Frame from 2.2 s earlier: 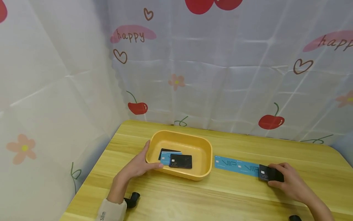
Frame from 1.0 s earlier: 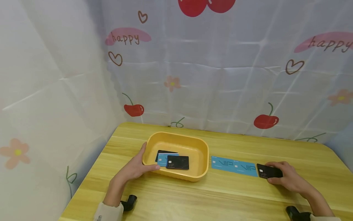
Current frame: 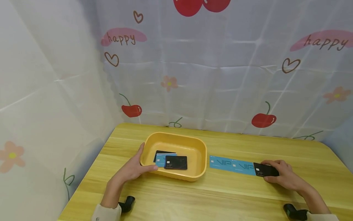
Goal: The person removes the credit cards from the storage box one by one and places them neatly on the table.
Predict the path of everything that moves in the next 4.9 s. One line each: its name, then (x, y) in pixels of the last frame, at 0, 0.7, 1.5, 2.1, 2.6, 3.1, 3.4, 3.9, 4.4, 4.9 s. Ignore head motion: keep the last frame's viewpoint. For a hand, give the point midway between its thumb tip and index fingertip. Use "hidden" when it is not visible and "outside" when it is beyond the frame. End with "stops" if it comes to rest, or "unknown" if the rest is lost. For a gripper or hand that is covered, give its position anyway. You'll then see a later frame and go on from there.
right hand: (264, 170) (264, 170) (264, 170) (263, 170) (265, 162) (254, 156) (241, 157) (227, 153) (207, 152) (195, 154)

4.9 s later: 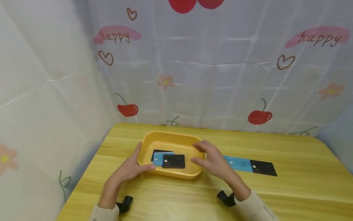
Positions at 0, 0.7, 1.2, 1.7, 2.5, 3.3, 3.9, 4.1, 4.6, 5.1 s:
black VIP card: (174, 161) (174, 161) (173, 161) (173, 161) (174, 161) (175, 157) (175, 153) (176, 153) (188, 158) (202, 163)
right hand: (193, 153) (176, 153) (170, 158) (170, 161) (171, 161) (171, 157) (171, 154) (172, 153) (186, 158) (198, 164)

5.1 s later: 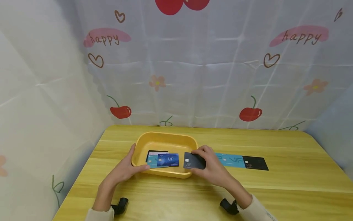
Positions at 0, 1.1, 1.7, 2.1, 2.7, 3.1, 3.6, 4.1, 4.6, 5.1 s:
black VIP card: (195, 161) (213, 164) (210, 171) (210, 177) (212, 174) (212, 172) stops
right hand: (191, 162) (208, 165) (206, 172) (205, 178) (211, 175) (214, 174) (215, 172) (214, 171) (208, 165) (195, 158)

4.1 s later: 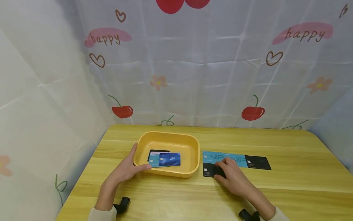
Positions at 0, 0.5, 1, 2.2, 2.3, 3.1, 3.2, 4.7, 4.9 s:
right hand: (215, 171) (209, 165) (196, 158) (165, 154) (165, 154) (167, 159) (167, 160) (167, 158) (166, 157)

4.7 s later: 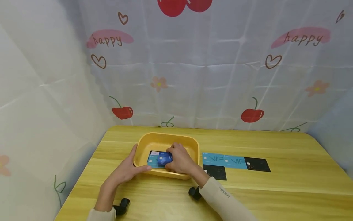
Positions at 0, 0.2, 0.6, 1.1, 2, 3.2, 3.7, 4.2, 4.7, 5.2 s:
dark blue VIP card: (169, 158) (168, 157) (169, 155) (178, 158) (203, 163) (234, 171) (239, 175) stops
right hand: (167, 159) (166, 158) (167, 156) (176, 159) (201, 165) (231, 172) (236, 176) stops

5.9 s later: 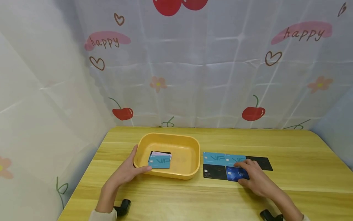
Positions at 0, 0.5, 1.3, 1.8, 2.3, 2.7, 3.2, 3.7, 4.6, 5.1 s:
right hand: (236, 175) (231, 172) (210, 166) (191, 162) (172, 164) (167, 162) (164, 162) (165, 163) (166, 159) (164, 156)

